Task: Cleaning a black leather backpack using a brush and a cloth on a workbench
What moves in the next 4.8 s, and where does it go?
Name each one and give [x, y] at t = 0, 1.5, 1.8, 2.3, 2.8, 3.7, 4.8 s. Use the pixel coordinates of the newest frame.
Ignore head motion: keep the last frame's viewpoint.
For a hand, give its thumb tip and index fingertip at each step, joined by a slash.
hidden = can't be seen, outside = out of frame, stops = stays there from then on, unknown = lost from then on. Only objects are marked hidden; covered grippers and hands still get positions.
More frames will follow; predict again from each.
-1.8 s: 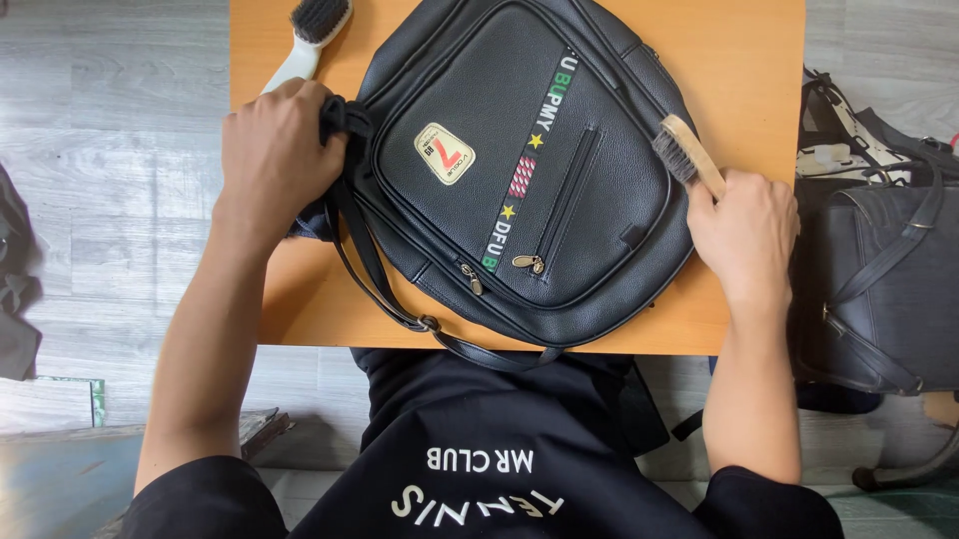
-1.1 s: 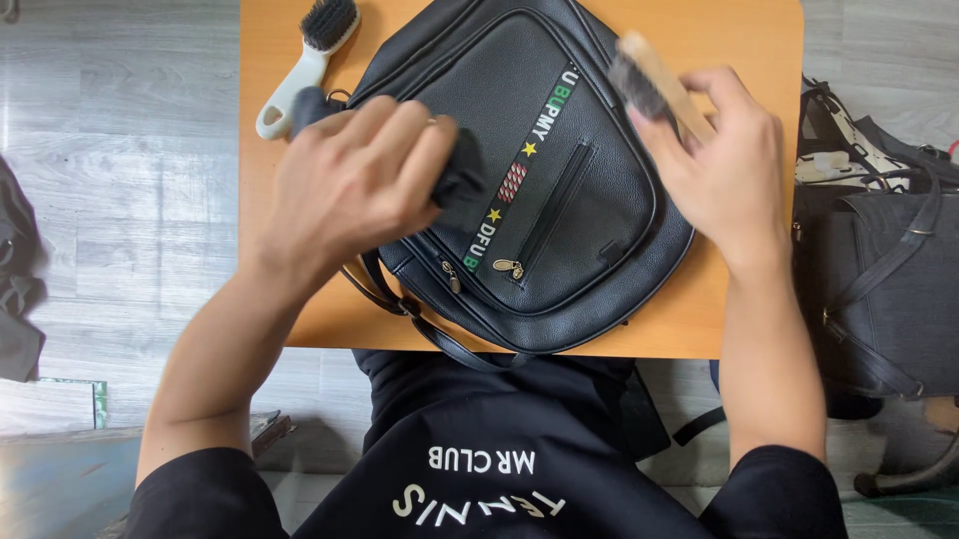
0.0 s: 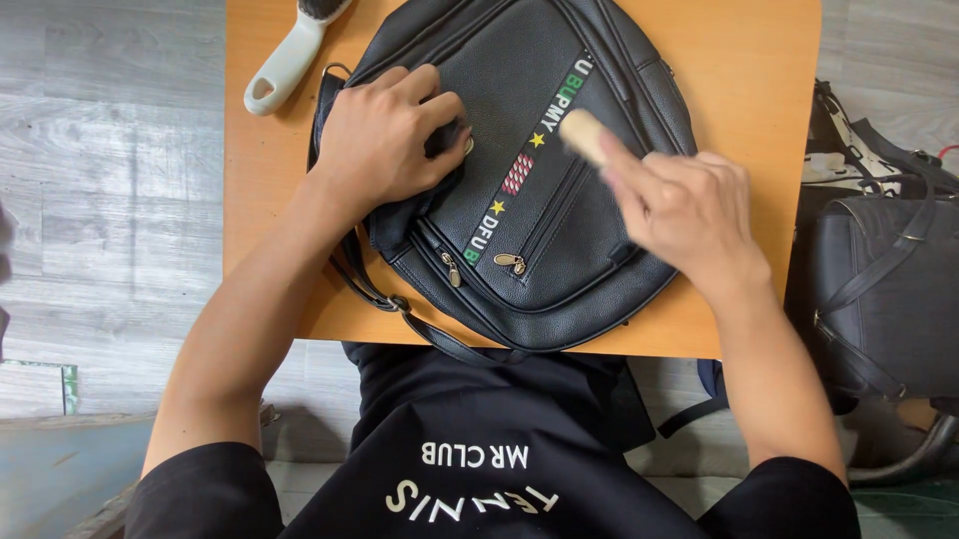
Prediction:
wooden-handled brush: [602, 153] [558, 195] [565, 193] [545, 228] [547, 216] [516, 281] [546, 246]
right hand: [612, 169]/[596, 136] [585, 201]/[540, 173] [580, 202]/[558, 179] [559, 242]/[537, 217] [569, 221]/[530, 185] [540, 298]/[512, 268] [560, 262]/[546, 232]

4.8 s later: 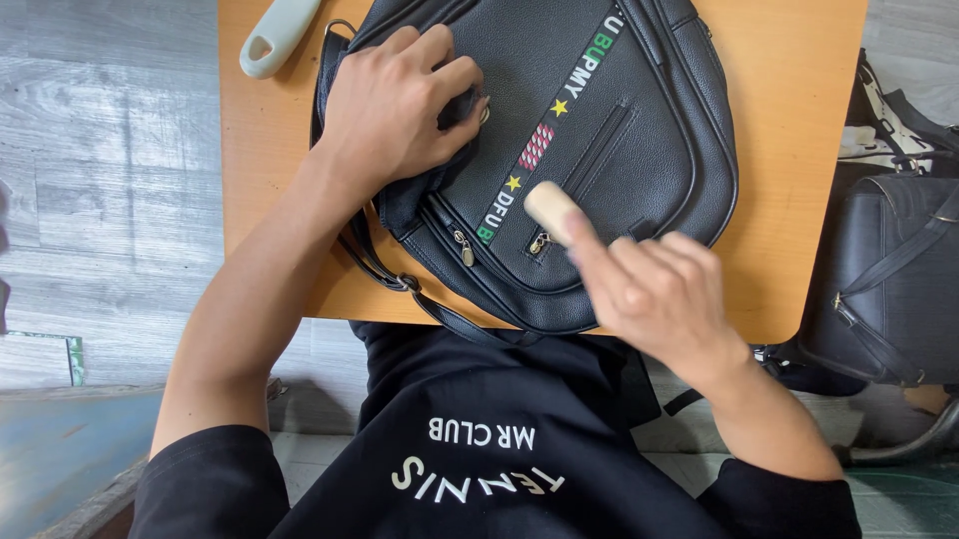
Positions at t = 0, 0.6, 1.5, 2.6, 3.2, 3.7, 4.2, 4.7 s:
wooden-handled brush: [565, 226] [549, 232] [537, 249] [570, 248] [585, 224] [573, 253] [568, 269] [617, 242]
left hand: [486, 100]/[463, 87] [486, 101]/[463, 87] [488, 101]/[465, 88] [488, 100]/[465, 86] [488, 99]/[464, 84] [488, 99]/[468, 84] [505, 107]/[479, 104] [507, 134]/[484, 121]
right hand: [579, 243]/[566, 211] [575, 248]/[548, 214] [555, 265]/[533, 232] [591, 258]/[564, 228] [604, 242]/[587, 214] [598, 265]/[571, 236] [588, 286]/[568, 258] [626, 259]/[620, 225]

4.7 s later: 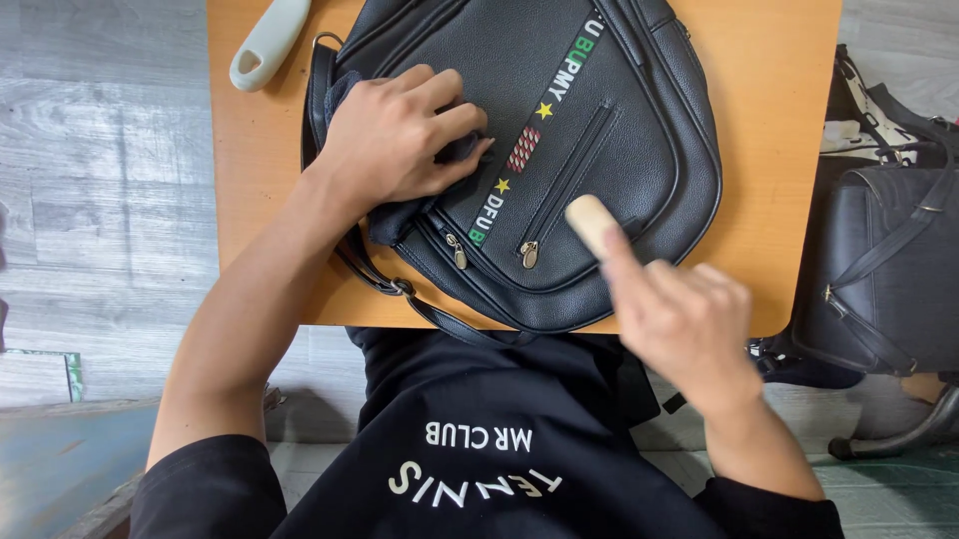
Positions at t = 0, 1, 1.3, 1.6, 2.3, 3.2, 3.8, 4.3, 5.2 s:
wooden-handled brush: [602, 240] [583, 248] [609, 225] [609, 223] [593, 240] [656, 195] [659, 195] [676, 181] [628, 171]
right hand: [612, 256]/[604, 223] [605, 262]/[579, 231] [620, 244]/[610, 214] [616, 243]/[606, 213] [618, 256]/[589, 225] [667, 218]/[657, 184] [677, 218]/[663, 184] [691, 201]/[682, 175] [645, 190]/[629, 168]

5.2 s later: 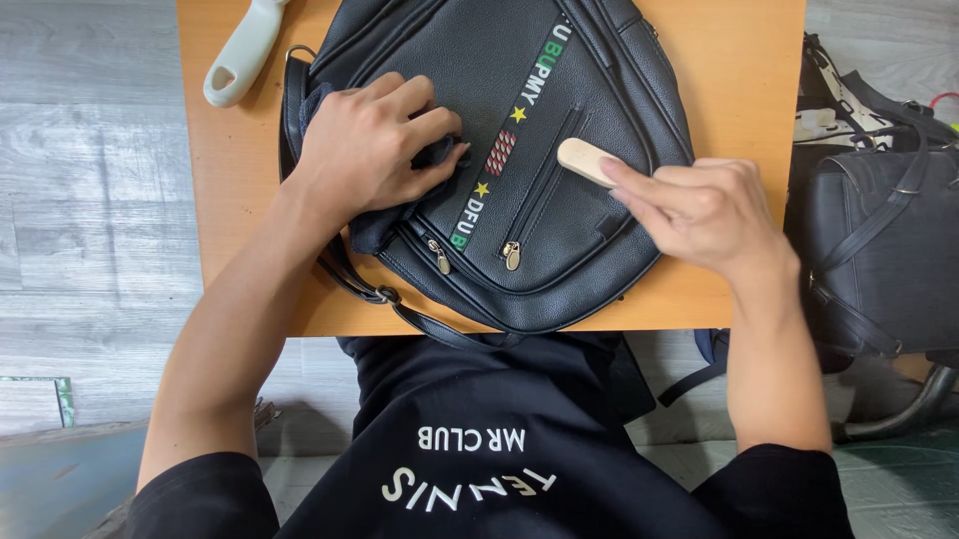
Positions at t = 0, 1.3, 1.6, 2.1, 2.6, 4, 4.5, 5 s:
wooden-handled brush: [604, 169] [631, 135] [584, 74] [652, 166] [606, 97] [585, 83] [633, 167] [580, 78]
right hand: [622, 187]/[604, 167] [650, 157]/[631, 134] [606, 98]/[586, 71] [668, 188]/[658, 160] [625, 120]/[610, 90] [600, 111]/[587, 80] [649, 187]/[634, 163] [600, 107]/[582, 75]

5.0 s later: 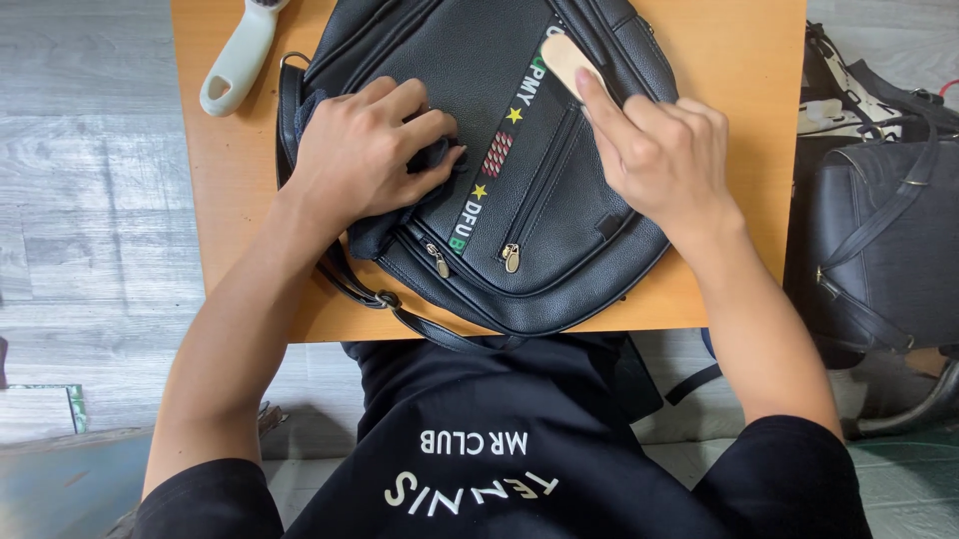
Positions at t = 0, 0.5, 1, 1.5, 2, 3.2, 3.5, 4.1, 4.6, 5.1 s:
wooden-handled brush: [577, 76] [641, 167] [626, 137] [590, 216] [568, 278] [649, 97] [641, 103] stops
dark navy cloth: [388, 166] [384, 169] [386, 167] [384, 168] [386, 167] [459, 192] [457, 112] [426, 194] [435, 188] [472, 86]
left hand: [463, 144]/[442, 134] [460, 146]/[436, 136] [461, 147]/[441, 134] [461, 148]/[441, 134] [461, 146]/[441, 133] [531, 219]/[528, 214] [531, 60]/[531, 52] [496, 232]/[503, 172] [495, 216]/[498, 174] [540, 89]/[555, 45]
right hand: [598, 105]/[579, 73] [655, 187]/[644, 162] [647, 159]/[631, 133] [614, 231]/[592, 208] [598, 287]/[565, 271] [657, 132]/[679, 82] [646, 137]/[664, 89] stops

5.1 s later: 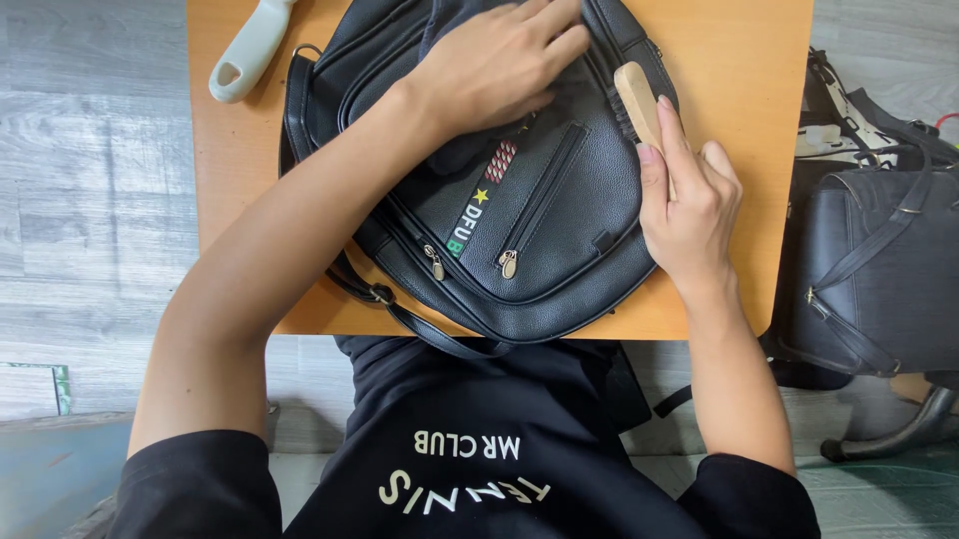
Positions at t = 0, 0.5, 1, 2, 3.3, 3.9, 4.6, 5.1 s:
dark navy cloth: [479, 90] [459, 97] [465, 97] [452, 113] [415, 218] [425, 221] [470, 108] [474, 136]
left hand: [546, 96]/[563, 54] [530, 123]/[555, 88] [547, 117]/[553, 61] [523, 168]/[531, 139] [479, 276]/[469, 263] [484, 283]/[486, 266] [552, 107]/[536, 94] [552, 122]/[540, 106]

